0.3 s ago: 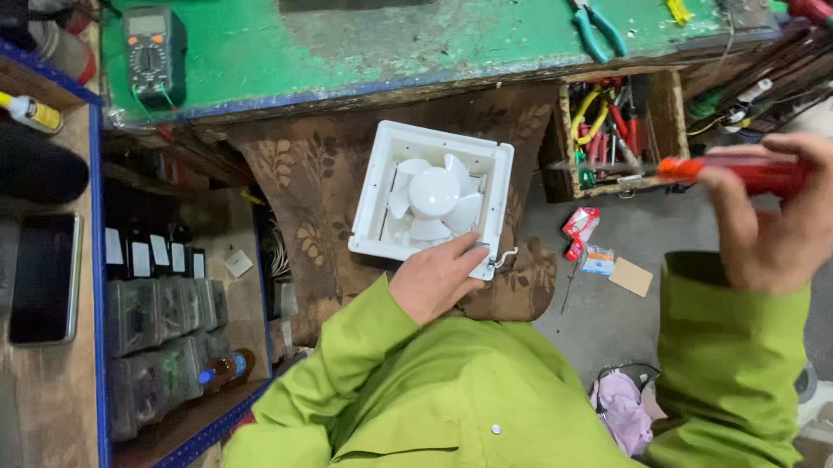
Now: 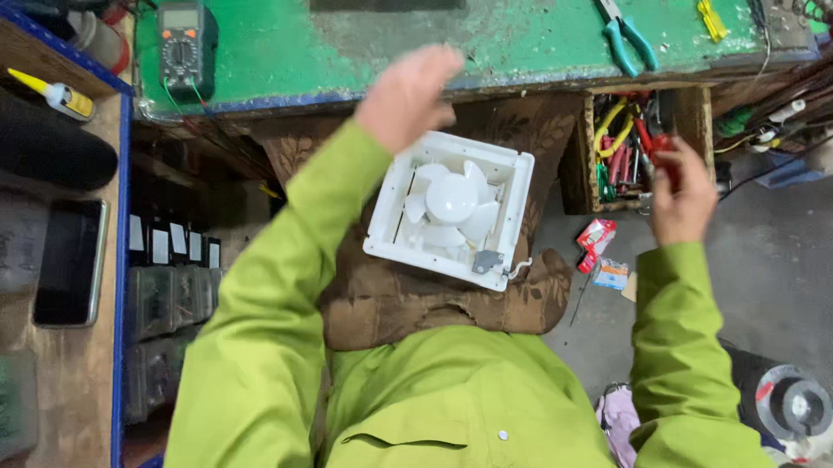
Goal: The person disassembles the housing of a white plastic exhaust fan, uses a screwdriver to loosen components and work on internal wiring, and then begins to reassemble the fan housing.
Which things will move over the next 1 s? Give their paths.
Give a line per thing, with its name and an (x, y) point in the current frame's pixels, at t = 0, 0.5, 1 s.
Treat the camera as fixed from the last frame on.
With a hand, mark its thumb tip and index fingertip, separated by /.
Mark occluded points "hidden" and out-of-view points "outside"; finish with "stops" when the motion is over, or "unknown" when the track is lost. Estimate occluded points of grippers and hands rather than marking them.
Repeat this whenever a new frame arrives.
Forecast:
white square fan cover with round opening: hidden outside (508, 104)
left hand: (437, 94)/(467, 69) (396, 1)/outside (474, 207)/(498, 178)
right hand: (662, 170)/(660, 156) (613, 177)/(624, 158) (641, 174)/(627, 133)

